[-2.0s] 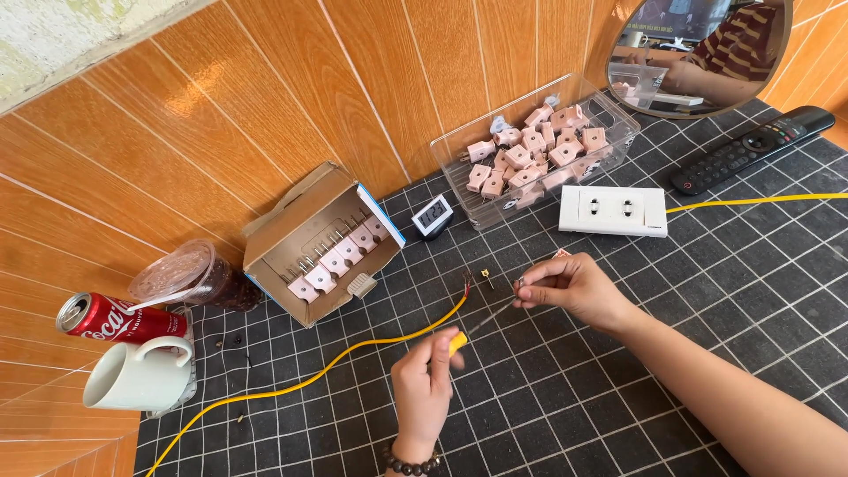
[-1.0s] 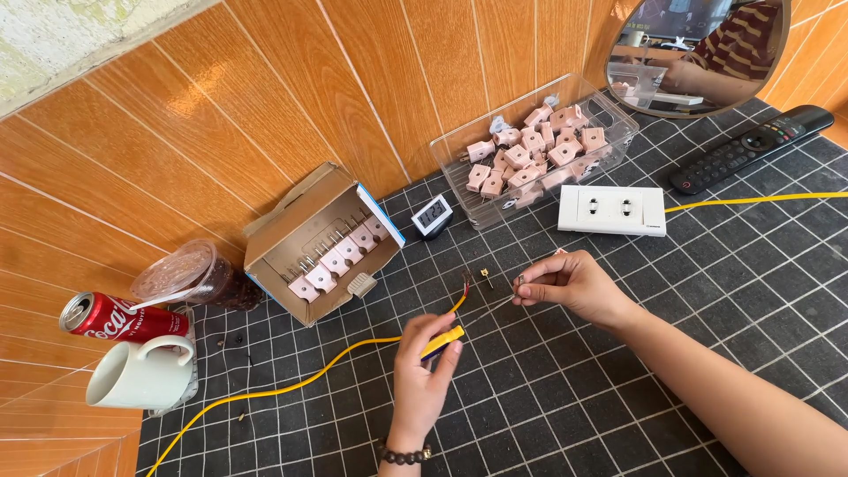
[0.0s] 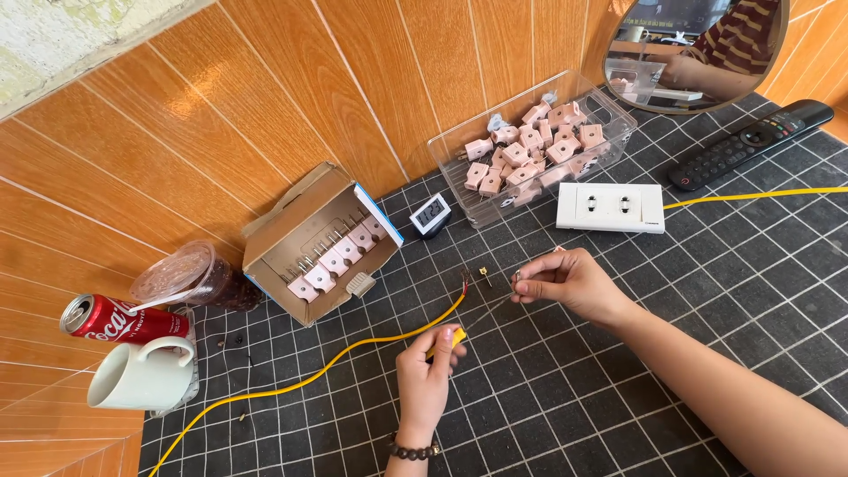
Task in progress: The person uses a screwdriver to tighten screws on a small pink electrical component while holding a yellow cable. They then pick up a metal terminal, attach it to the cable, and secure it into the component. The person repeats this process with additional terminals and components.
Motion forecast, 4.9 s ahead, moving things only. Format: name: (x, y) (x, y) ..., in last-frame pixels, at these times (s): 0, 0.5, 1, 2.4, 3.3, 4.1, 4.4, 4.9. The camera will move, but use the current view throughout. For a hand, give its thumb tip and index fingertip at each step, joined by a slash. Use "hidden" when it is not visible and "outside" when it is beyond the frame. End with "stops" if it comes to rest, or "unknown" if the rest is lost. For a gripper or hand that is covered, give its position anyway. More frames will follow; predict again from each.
yellow-handled screwdriver: (456, 337) (476, 349) (480, 348) (480, 348) (480, 348) (482, 348) (473, 340) (432, 345)
yellow cable: (331, 363) (331, 363) (339, 384) (339, 384) (341, 379) (353, 406) (351, 415) (343, 403)
metal terminal pin: (514, 286) (520, 274) (514, 282) (507, 320) (510, 327) (511, 338) (511, 343) (503, 307)
left hand: (447, 333)/(464, 331) (488, 343)/(475, 316) (460, 339)/(468, 320) (471, 351)/(507, 329) (472, 363)/(510, 345) (469, 348)/(476, 339) (466, 351)/(472, 330) (428, 342)/(434, 338)
right hand: (522, 291)/(518, 281) (525, 274)/(521, 266) (519, 287)/(508, 275) (511, 318)/(503, 314) (515, 323)/(503, 322) (513, 336)/(501, 334) (511, 341)/(503, 340) (511, 303)/(503, 298)

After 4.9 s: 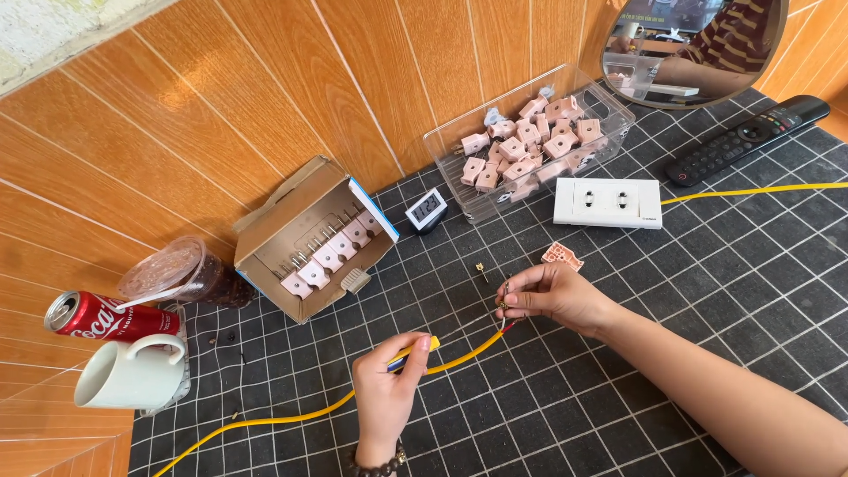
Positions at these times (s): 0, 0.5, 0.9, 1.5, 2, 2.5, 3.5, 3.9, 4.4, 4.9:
yellow-handled screwdriver: (429, 344) (438, 342) (443, 345) (446, 341) (448, 339) (449, 353) (463, 365) (465, 366) (467, 354) (449, 334)
metal terminal pin: (501, 305) (504, 303) (506, 302) (506, 300) (506, 301) (507, 296) (472, 279) (476, 282) (513, 317) (513, 317)
metal terminal pin: (481, 270) (481, 270) (481, 270) (481, 270) (481, 270) (481, 270) (502, 300) (508, 287) (517, 270) (512, 286)
left hand: (425, 341)/(431, 338) (445, 352)/(443, 328) (433, 344)/(440, 338) (438, 349)/(430, 313) (445, 350)/(447, 330) (452, 350)/(457, 329) (473, 345)/(468, 338) (477, 347)/(472, 340) (494, 359)/(462, 318) (450, 336)/(448, 316)
right hand: (509, 301)/(501, 296) (512, 300)/(505, 294) (512, 299)/(507, 293) (511, 298)/(506, 292) (511, 298)/(506, 292) (511, 293)/(504, 286) (503, 329)/(497, 315) (507, 313)/(499, 306) (524, 266)/(519, 263) (517, 287)/(508, 285)

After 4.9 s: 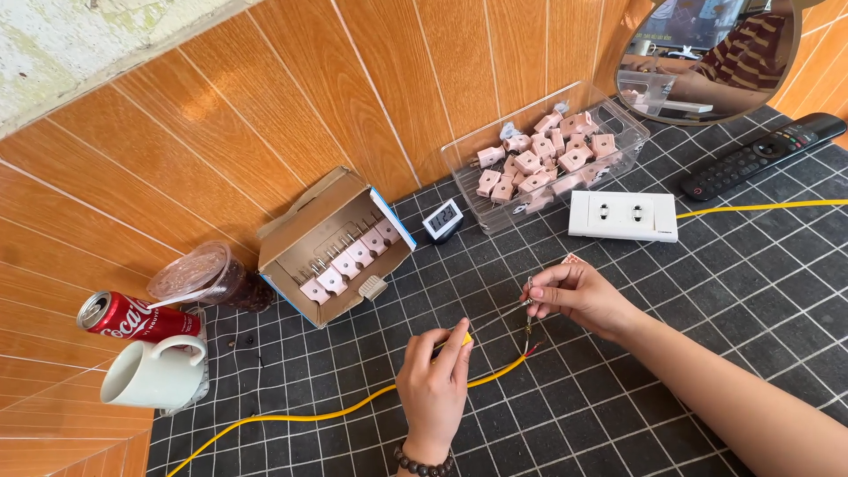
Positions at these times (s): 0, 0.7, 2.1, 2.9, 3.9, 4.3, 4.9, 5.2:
yellow-handled screwdriver: (466, 339) (465, 339) (462, 349) (488, 339) (462, 365) (462, 365) (462, 365) (478, 359)
metal terminal pin: (529, 325) (529, 325) (529, 325) (524, 316) (495, 292) (494, 292) (505, 295) (498, 313)
metal terminal pin: (527, 294) (529, 292) (524, 294) (530, 284) (517, 302) (516, 307) (518, 308) (512, 325)
left hand: (467, 342)/(466, 321) (466, 348)/(464, 320) (445, 336)/(465, 341) (508, 362)/(504, 365) (503, 355)/(506, 340) (501, 355)/(504, 338) (490, 351)/(492, 340) (475, 372)/(484, 350)
right hand: (533, 295)/(524, 293) (534, 296)/(529, 290) (531, 297)/(526, 293) (536, 283)/(526, 281) (523, 304)/(517, 301) (520, 311)/(513, 305) (525, 313)/(516, 309) (520, 328)/(512, 321)

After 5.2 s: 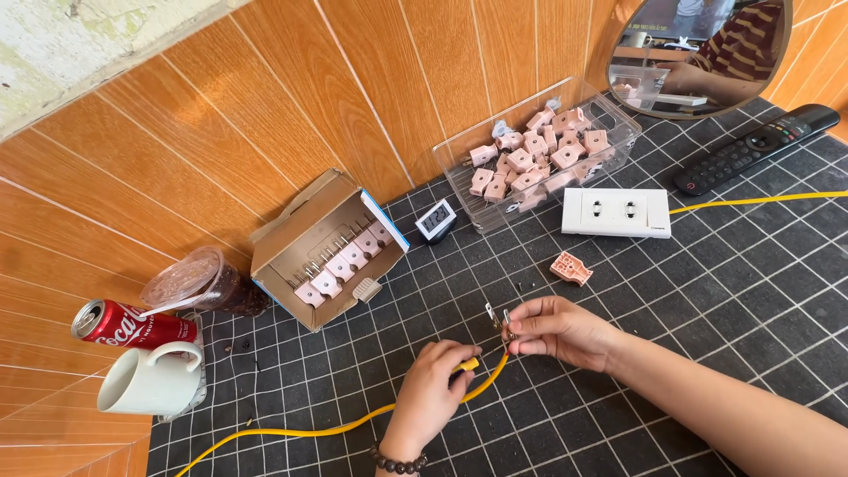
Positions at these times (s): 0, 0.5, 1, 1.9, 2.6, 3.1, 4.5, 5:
yellow-handled screwdriver: (468, 364) (425, 337) (432, 354) (448, 346) (452, 340) (438, 345) stops
yellow cable: (358, 423) (351, 409) (347, 410) (348, 405) (349, 408) (352, 406) (349, 434) (351, 439)
metal terminal pin: (492, 314) (498, 289) (497, 292) (505, 288) (508, 290) (500, 302) (489, 295) (491, 296)
metal terminal pin: (506, 326) (511, 302) (509, 306) (513, 299) (516, 300) (510, 311) (507, 295) (509, 299)
pink plug housing half: (571, 268) (571, 268) (571, 268) (571, 268) (571, 268) (571, 268) (509, 314) (509, 314)
left hand: (470, 374)/(479, 352) (435, 350)/(433, 331) (435, 353)/(443, 345) (446, 355)/(451, 337) (455, 352)/(454, 336) (495, 361)/(497, 346) (496, 357)/(501, 327) (497, 359)/(507, 331)
right hand: (515, 328)/(507, 322) (518, 306)/(511, 301) (519, 310)/(511, 305) (520, 304)/(515, 302) (522, 304)/(517, 299) (512, 318)/(509, 321) (506, 329)/(500, 333) (505, 331)/(502, 335)

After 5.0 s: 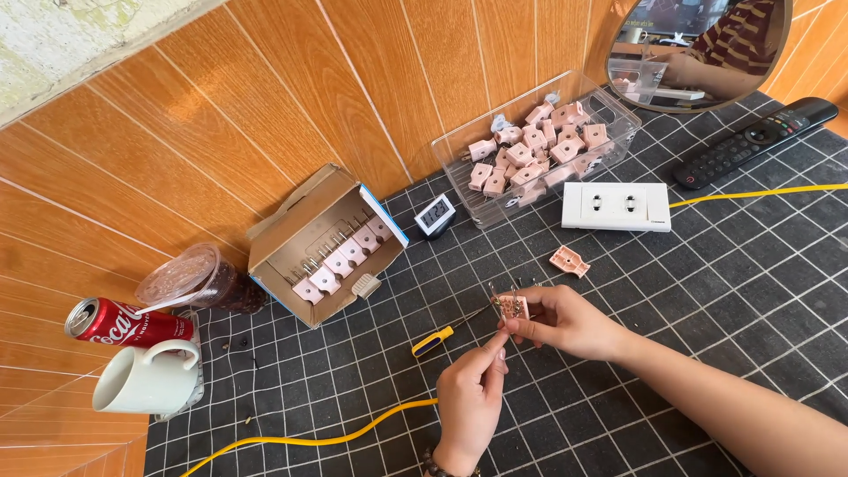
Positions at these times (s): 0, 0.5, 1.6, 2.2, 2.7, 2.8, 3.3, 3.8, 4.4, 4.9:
yellow cable: (354, 436) (358, 434) (357, 454) outside outside outside (358, 472) (344, 459) (350, 460) (357, 470)
metal terminal pin: (493, 291) (495, 291) (489, 344) (499, 363) (498, 371) (498, 371) (488, 347) (480, 328) (484, 328) (494, 329)
metal terminal pin: (511, 294) (516, 292) (496, 340) (506, 348) (507, 356) (506, 356) (497, 334) (490, 316) (496, 320) (506, 323)
pink plug housing half: (513, 309) (512, 305) (502, 359) (519, 374) (518, 382) (518, 382) (508, 340) (491, 332) (498, 339) (509, 346)
pink plug cover half: (570, 261) (570, 261) (570, 261) (570, 261) (570, 261) (570, 261) (570, 261) hidden hidden (463, 349)
left hand: (499, 354)/(509, 326) (506, 353)/(512, 340) (488, 341)/(491, 331) (501, 354)/(499, 343) (498, 360)/(497, 351) (499, 361)/(499, 352) (518, 334)/(516, 312) (579, 285)/(568, 267) (620, 314)/(611, 292) (464, 330)/(457, 319)
right hand: (507, 326)/(504, 330) (511, 304)/(489, 299) (493, 363)/(490, 376) (507, 365)/(489, 382) (499, 368)/(495, 390) (500, 371)/(494, 391) (503, 350)/(503, 360) (517, 345)/(512, 348) (502, 346)/(493, 343) (495, 340)/(483, 350)

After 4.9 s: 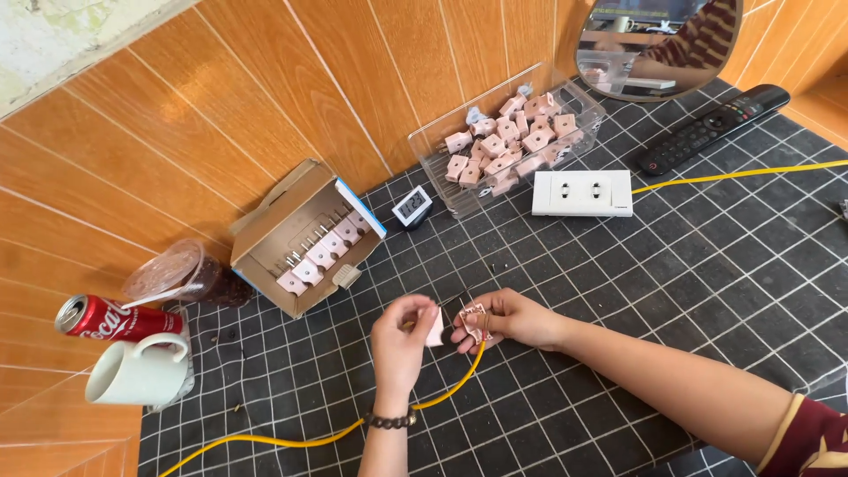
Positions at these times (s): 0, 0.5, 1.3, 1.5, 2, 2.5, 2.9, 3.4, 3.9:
yellow cable: (333, 439) (330, 403) (339, 418) (335, 426) (340, 427) (332, 429) stops
metal terminal pin: (462, 307) (476, 282) (477, 288) (471, 293) (465, 295) (460, 297) hidden hidden hidden
metal terminal pin: (473, 302) (486, 281) (488, 287) (482, 290) (475, 292) (469, 294) hidden hidden hidden
pink plug housing half: (474, 322) (479, 298) (482, 303) (481, 308) (480, 319) (476, 319) (482, 318) (472, 403) (474, 434)
pink plug cover half: (433, 327) (436, 325) (439, 321) (443, 327) (462, 323) (468, 316) (476, 314) (471, 396) (474, 427)
left hand: (434, 310)/(429, 300) (451, 322)/(452, 322) (479, 336)/(483, 353) (447, 348)/(444, 322) (473, 343)/(462, 312) (475, 340)/(469, 313) (490, 345)/(476, 310) (510, 286)/(511, 258) (478, 312)/(485, 292)
right hand: (462, 318)/(453, 328) (475, 294)/(457, 296) (475, 301)/(461, 301) (471, 304)/(460, 313) (467, 325)/(463, 331) (481, 335)/(454, 319) (467, 335)/(463, 332) (470, 409)/(447, 400) (475, 442)/(451, 420)

